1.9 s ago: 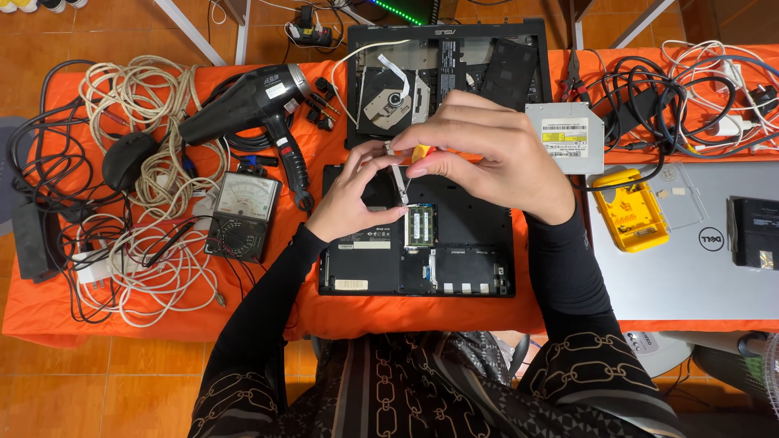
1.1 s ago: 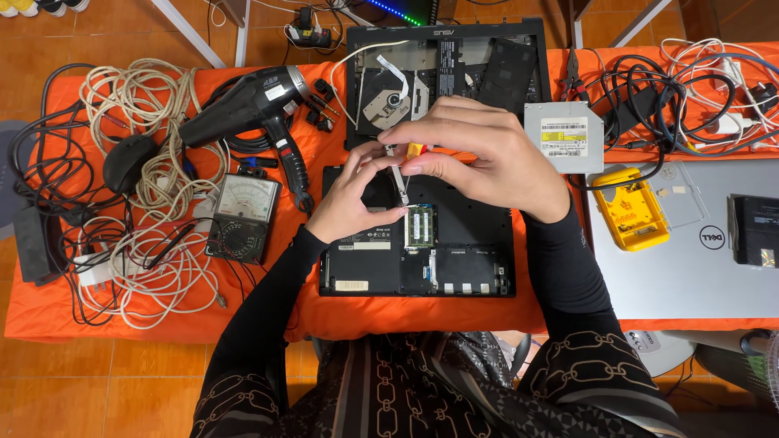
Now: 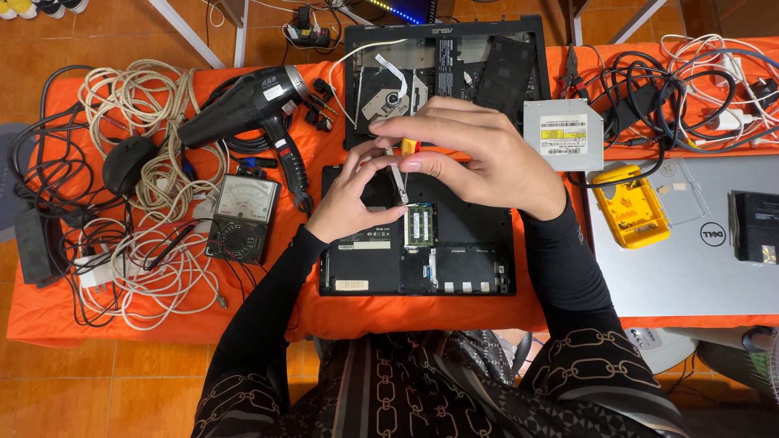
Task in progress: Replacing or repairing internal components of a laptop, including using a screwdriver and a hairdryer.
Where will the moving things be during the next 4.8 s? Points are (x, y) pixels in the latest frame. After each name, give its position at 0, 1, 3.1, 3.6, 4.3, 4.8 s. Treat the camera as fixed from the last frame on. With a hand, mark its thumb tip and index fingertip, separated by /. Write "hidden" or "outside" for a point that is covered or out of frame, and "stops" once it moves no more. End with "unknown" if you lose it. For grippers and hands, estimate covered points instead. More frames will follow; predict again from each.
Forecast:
orange and yellow handled screwdriver: (409, 147) (408, 151) (649, 327) (634, 327) (594, 335) (592, 339)
right hand: (404, 170)/(383, 127) (403, 169)/(385, 136) (710, 399)/(695, 387) (666, 390)/(653, 380) (622, 430)/(605, 413) (608, 427)/(600, 412)

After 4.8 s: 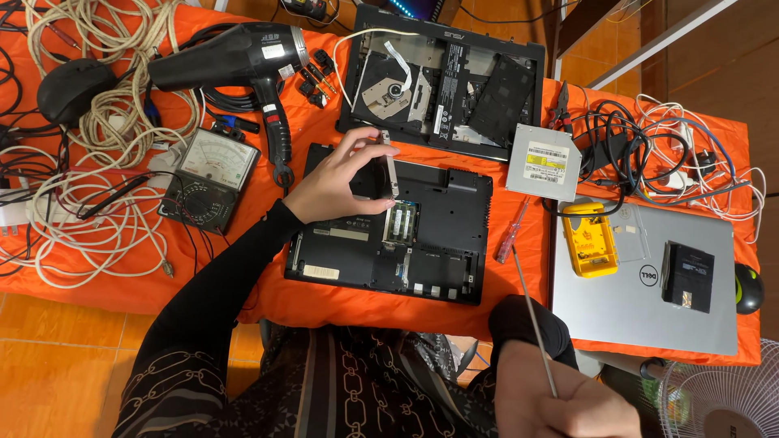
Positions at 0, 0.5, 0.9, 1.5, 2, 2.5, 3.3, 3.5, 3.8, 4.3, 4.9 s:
orange and yellow handled screwdriver: (545, 361) (539, 363) (535, 364) (536, 365) (538, 363) (475, 363) (485, 365) (488, 362) (487, 365) (489, 362) (490, 354)
right hand: outside/(540, 428) outside/(537, 430) outside/(536, 431) outside/(537, 428) outside/(579, 435) outside/(619, 437) outside outside outside outside outside/(641, 430)

